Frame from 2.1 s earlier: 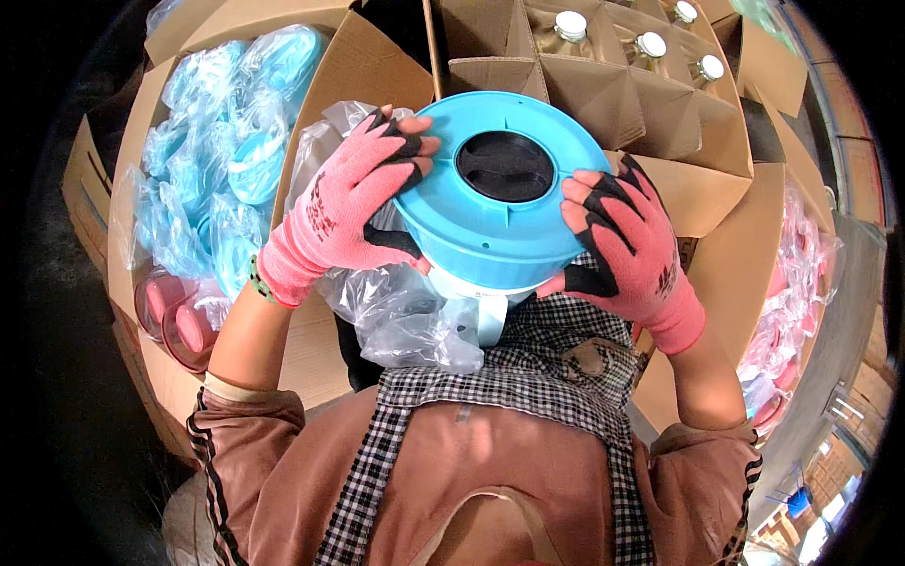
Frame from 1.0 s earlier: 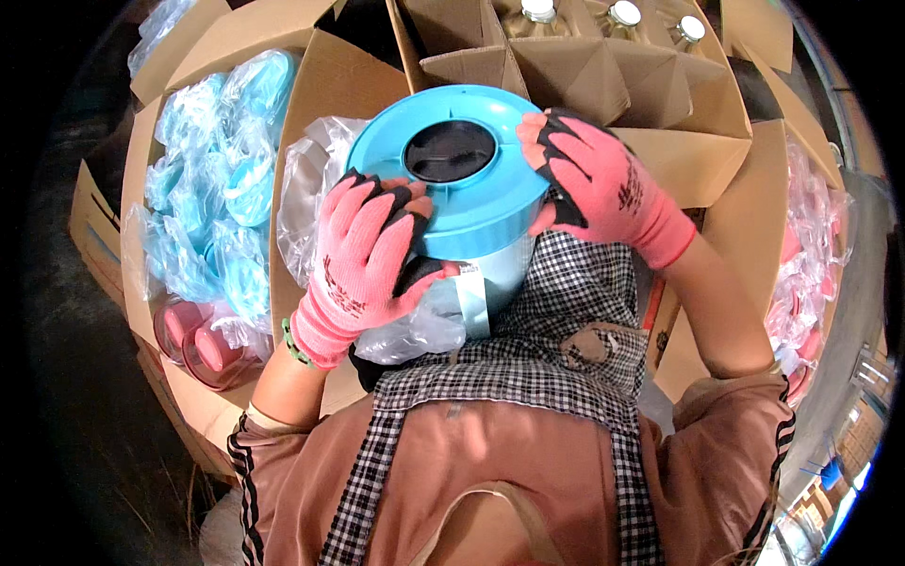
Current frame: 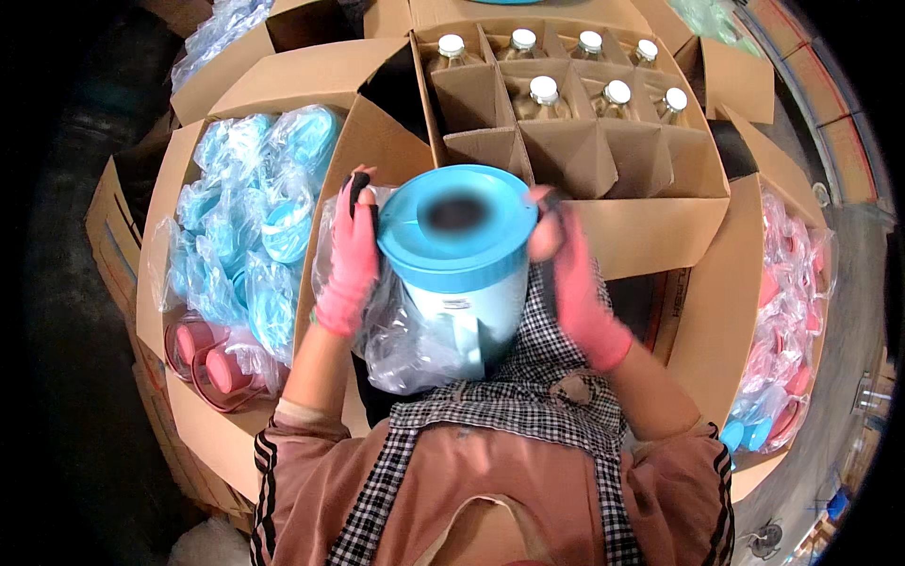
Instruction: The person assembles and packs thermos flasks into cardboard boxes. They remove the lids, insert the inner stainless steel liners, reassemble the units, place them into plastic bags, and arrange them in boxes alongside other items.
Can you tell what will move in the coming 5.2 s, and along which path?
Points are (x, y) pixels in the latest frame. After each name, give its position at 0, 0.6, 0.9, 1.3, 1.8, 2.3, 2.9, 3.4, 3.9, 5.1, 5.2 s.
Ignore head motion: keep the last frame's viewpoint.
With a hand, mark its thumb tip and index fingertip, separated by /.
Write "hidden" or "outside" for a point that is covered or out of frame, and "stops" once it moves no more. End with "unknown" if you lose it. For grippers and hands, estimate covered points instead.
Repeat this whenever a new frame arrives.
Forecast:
blue thermos flask: (461, 276) (463, 281) (463, 283) (456, 274) (462, 277) (464, 314) (441, 356) stops
clear plastic bag: (389, 318) (389, 318) (389, 318) (389, 318) (389, 318) (360, 297) (121, 215) (254, 111) (357, 3) (363, 114) outside
blue thermos base lid with black center: (457, 218) (447, 232) (469, 238) (465, 236) (449, 240) (470, 274) (420, 278) stops
left hand: (364, 192)/(366, 172) (397, 199)/(448, 195) (415, 224)/(451, 204) (411, 233)/(447, 205) (409, 223)/(440, 206) (343, 362)/(341, 339) (101, 377)/(93, 300) (133, 276)/(155, 217) (217, 273)/(192, 204) (144, 126)/(152, 92) (153, 106)/(146, 78)
right hand: (539, 204)/(533, 182) (508, 229)/(491, 209) (488, 244)/(507, 229) (532, 237)/(520, 237) (472, 244)/(485, 226) (486, 352)/(479, 297) (484, 152)/(469, 117) (352, 96)/outside (422, 36)/(451, 12) (537, 352)/(529, 305) (570, 83)/(552, 76)

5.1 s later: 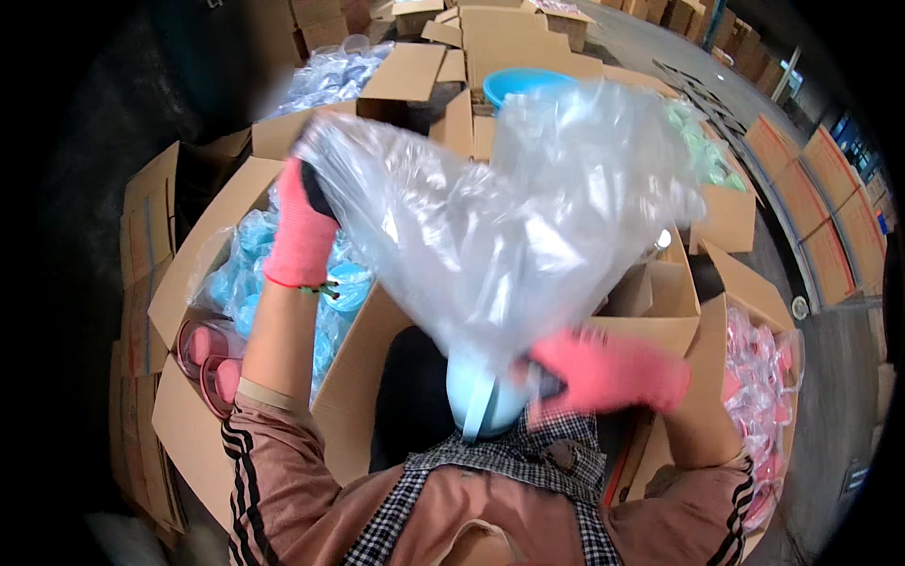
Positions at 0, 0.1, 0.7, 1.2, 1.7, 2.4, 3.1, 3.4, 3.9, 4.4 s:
blue thermos flask: (491, 368) (491, 368) (502, 352) (473, 313) (421, 336) (425, 309) (558, 285) (656, 285) (731, 325) (853, 422)
clear plastic bag: (509, 219) (504, 151) (509, 313) (475, 279) (433, 277) (441, 272) (541, 251) (610, 260) (680, 308) (825, 420)
blue thermos base lid with black center: (515, 290) (515, 290) (512, 290) (466, 247) (415, 209) hidden hidden hidden hidden hidden
left hand: (320, 147)/(331, 126) (358, 144)/(355, 119) (446, 429)/(457, 413) (460, 367)/(458, 354) (331, 344)/(337, 325) (333, 324)/(333, 297) (519, 242)/(528, 218) (619, 268)/(627, 247) (699, 283)/(701, 267) (849, 365)/(850, 359)
right hand: (545, 378)/(541, 352) (581, 223)/(571, 217) (568, 329)/(564, 324) (521, 331)/(510, 325) (511, 425)/(500, 430) (459, 428)/(459, 416) (744, 433)/(762, 400) (757, 508)/(763, 531) (774, 538)/(765, 540) unknown

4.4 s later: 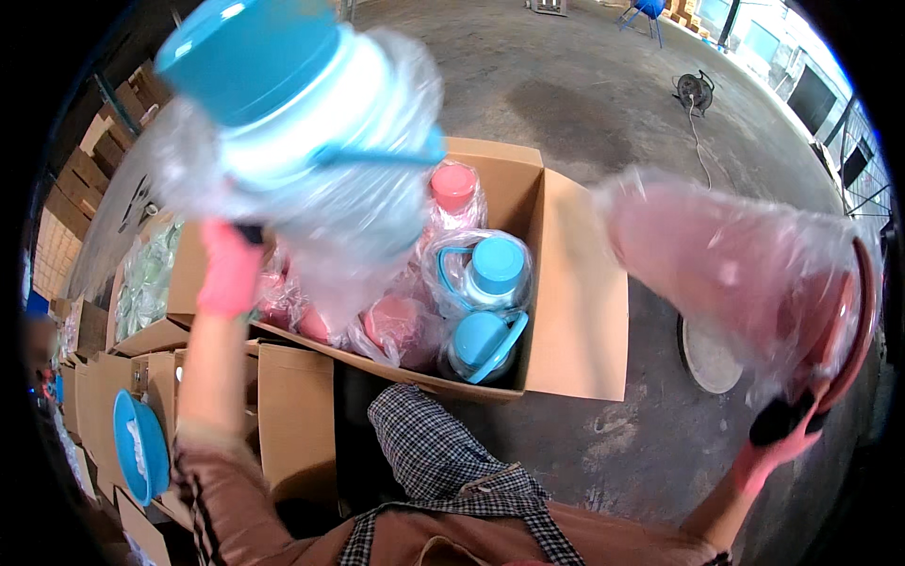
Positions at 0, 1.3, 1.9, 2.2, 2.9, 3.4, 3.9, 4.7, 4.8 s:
blue thermos flask: (304, 127) (480, 200) (430, 210) (441, 209) (500, 213) stops
clear plastic bag: (318, 184) (476, 212) (450, 219) (453, 223) (480, 217) (480, 217) hidden hidden hidden
pink thermos flask: (742, 276) (663, 381) (578, 321) (620, 315) (573, 284) (502, 340) (157, 555) (282, 554) (285, 529)
clear plastic bag: (728, 269) (658, 381) (581, 328) (640, 324) (569, 278) (496, 311) (158, 531) (284, 565) (294, 546)
left hand: (224, 179)/(231, 163) (441, 237)/(440, 233) (396, 250)/(390, 233) (411, 240)/(398, 216) (420, 343)/(408, 302) (375, 453)/(354, 420) (250, 540)/(190, 527) outside outside
right hand: (818, 393)/(826, 374) (723, 398)/(748, 363) (522, 180)/(514, 207) (516, 204)/(518, 221) (546, 229)/(549, 226) (627, 253)/(579, 148) unknown

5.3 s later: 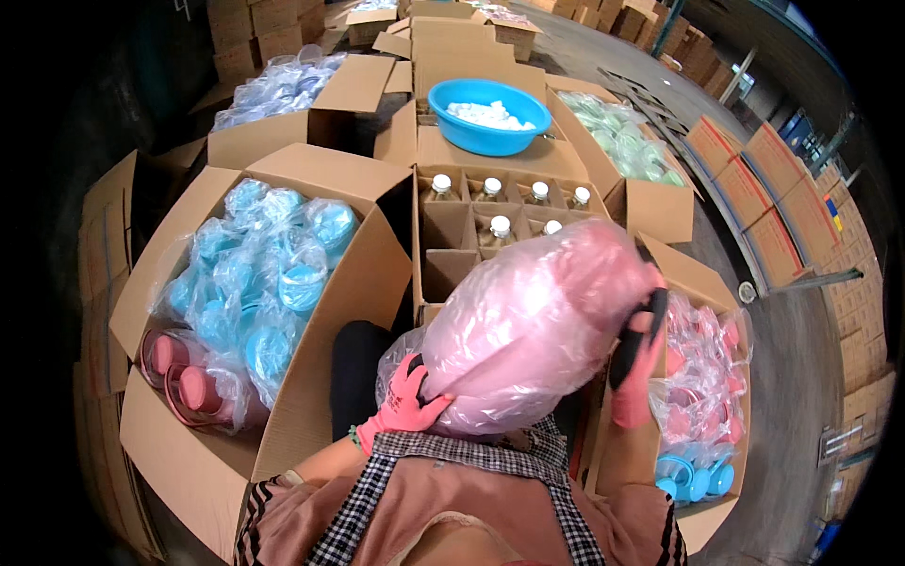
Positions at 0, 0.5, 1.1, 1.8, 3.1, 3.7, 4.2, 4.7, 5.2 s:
pink thermos flask: (530, 328) (527, 352) (523, 361) (486, 343) (496, 309) (451, 338) (461, 350) stops
clear plastic bag: (516, 337) (514, 355) (482, 364) (428, 352) (447, 419) stops
pink thermos base lid with dark center: hidden hidden hidden (376, 358) (517, 224) (455, 281) (469, 287) (407, 197) (420, 222)
left hand: (449, 400)/(428, 366) (432, 410)/(417, 369) (411, 393)/(417, 368) (310, 318)/(316, 317) (445, 405)/(435, 367) (392, 261)/(389, 245) (475, 330)/(461, 275) (401, 218)/(399, 207) (405, 242)/(407, 238)
right hand: (647, 313)/(649, 272) (635, 365)/(663, 303) (526, 390)/(508, 359) (519, 337)/(527, 285) (485, 408)/(493, 387) (515, 309)/(521, 286) (518, 265)/(505, 258) (503, 224)/(515, 214) (487, 241)/(502, 225)

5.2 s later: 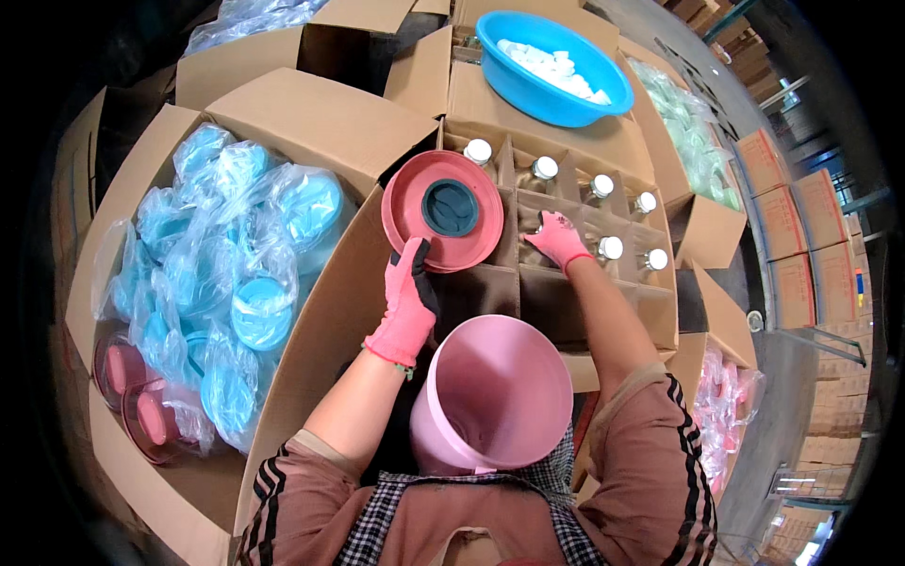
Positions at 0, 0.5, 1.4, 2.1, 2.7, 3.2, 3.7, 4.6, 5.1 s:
pink thermos flask: (491, 400) (491, 400) (491, 400) (480, 414) (475, 418) (485, 435) (481, 436) (496, 442) (522, 455)
pink thermos base lid with dark center: (444, 211) (438, 204) (290, 339) (375, 421) (522, 367) (532, 390) (515, 385) (501, 380) (534, 399)
shiny silver thermos liner: (540, 241) (561, 239) (529, 261) (486, 373) hidden hidden hidden hidden hidden
left hand: (419, 243)/(422, 233) (395, 239)/(401, 223) (362, 285)/(402, 277) (407, 365)/(464, 354) (474, 396)/(462, 294) (469, 465)/(498, 372) (457, 452)/(482, 408) (460, 456)/(482, 416) (498, 489)/(489, 397)
right hand: (524, 236)/(545, 216) (565, 228)/(586, 209) (588, 320)/(565, 304) (509, 399)/(512, 353) (578, 355)/(564, 329) (554, 444)/(573, 370) (531, 455)/(555, 407) (528, 427)/(538, 389) (582, 355)/(583, 305)

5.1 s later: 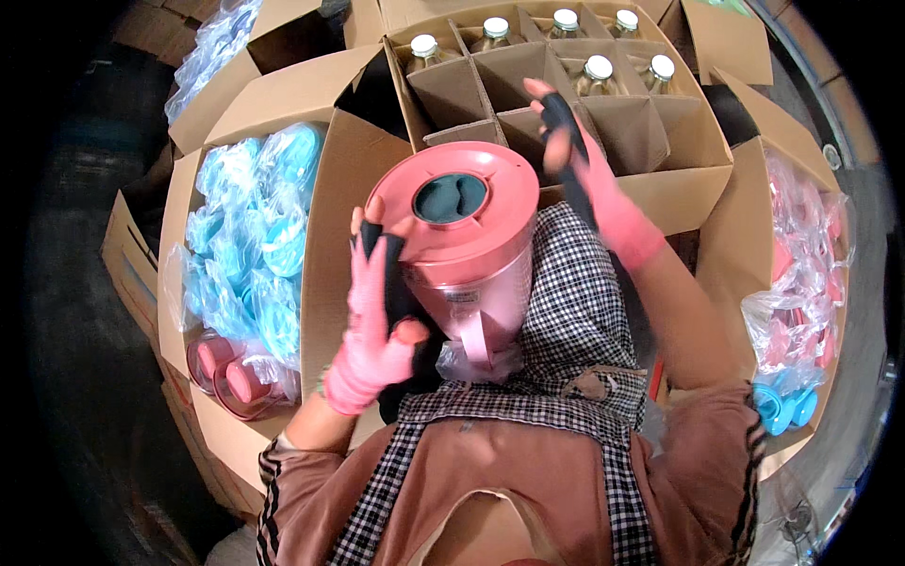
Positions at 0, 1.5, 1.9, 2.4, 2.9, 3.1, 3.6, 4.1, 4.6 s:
pink thermos flask: (470, 276) (471, 304) (469, 303) (480, 295) (474, 321) (521, 316) (442, 355) (445, 319) (458, 331)
clear plastic bag: (477, 364) (477, 364) (477, 364) (477, 364) (477, 364) (485, 369) (162, 203) (225, 248) (314, 147)
pink thermos base lid with dark center: (454, 202) (468, 279) (461, 277) (469, 254) (503, 261) (619, 236) (454, 271) (439, 255) (454, 295)
left hand: (444, 322)/(406, 217) (450, 178)/(469, 187) (450, 184)/(475, 191) (436, 176)/(446, 180) (423, 251)/(438, 234) (475, 375)/(459, 328) (161, 291)/(161, 263) (265, 317)/(219, 311) (356, 331)/(347, 318)
right hand: (526, 149)/(516, 104) (520, 270)/(501, 257) (486, 285)/(495, 259) (481, 270)/(482, 242) (524, 353)/(518, 295) (633, 356)/(639, 274) (551, 397)/(496, 341) (471, 337)/(445, 288) (434, 156)/(451, 109)

